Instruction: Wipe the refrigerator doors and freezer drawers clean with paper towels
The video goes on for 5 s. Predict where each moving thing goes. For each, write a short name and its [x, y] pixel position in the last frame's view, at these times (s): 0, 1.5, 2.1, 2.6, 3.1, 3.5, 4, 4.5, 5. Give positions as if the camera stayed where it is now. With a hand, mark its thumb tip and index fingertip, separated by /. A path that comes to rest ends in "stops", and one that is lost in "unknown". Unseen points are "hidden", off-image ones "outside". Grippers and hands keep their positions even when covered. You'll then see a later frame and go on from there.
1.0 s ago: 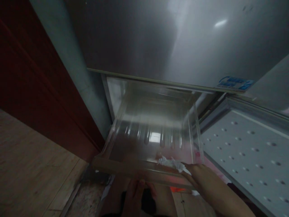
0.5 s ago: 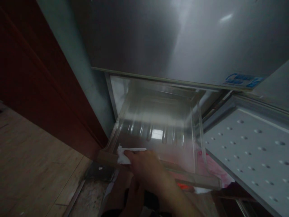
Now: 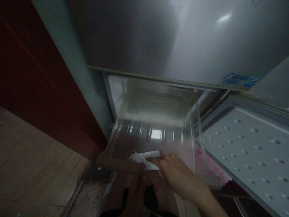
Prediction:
white paper towel: [144, 159] [135, 158] [177, 164] [131, 156] [145, 161] [178, 162] [132, 157] [156, 162] [175, 165]
right hand: [154, 169]/[146, 165] [144, 169]/[130, 163] [183, 171]/[174, 167] [135, 165]/[130, 161] [153, 171]/[140, 164] [183, 168]/[177, 168] [136, 166]/[134, 164] [164, 169]/[155, 168] [180, 171]/[173, 170]

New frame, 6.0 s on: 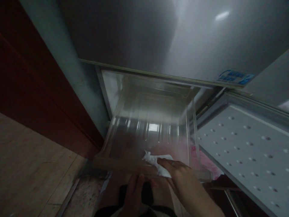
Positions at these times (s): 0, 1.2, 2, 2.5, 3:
white paper towel: [158, 163] [145, 163] [174, 150] [129, 154] [142, 155]
right hand: [166, 172]/[154, 162] [152, 173]/[139, 164] [180, 156]/[173, 159] [134, 161]/[132, 162] [152, 157]/[150, 162]

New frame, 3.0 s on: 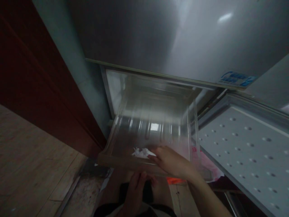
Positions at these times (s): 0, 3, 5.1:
white paper towel: [143, 153] [132, 156] [170, 164]
right hand: [153, 155]/[151, 161] [139, 165]/[127, 162] [177, 173]/[168, 162]

